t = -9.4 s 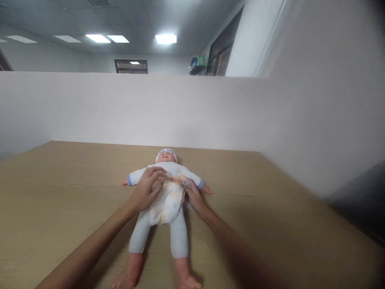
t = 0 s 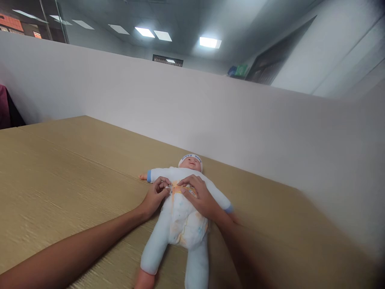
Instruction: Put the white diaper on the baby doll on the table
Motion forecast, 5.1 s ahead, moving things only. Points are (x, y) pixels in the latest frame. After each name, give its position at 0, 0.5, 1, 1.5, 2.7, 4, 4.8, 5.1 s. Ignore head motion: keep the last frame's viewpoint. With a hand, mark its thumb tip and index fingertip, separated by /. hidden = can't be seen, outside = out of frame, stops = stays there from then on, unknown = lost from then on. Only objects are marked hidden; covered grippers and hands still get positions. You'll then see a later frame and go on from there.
left hand: (172, 188)/(169, 185) (174, 189)/(171, 186) (170, 189)/(168, 185) (170, 186)/(171, 188) (173, 189)/(173, 188) (176, 190)/(174, 191) (177, 254)/(168, 244) (183, 238)/(171, 227)
right hand: (183, 188)/(180, 187) (182, 187)/(180, 187) (182, 188)/(180, 187) (183, 188)/(180, 187) (182, 188)/(179, 187) (181, 192)/(178, 188) (209, 272)/(202, 267) (195, 245)/(199, 241)

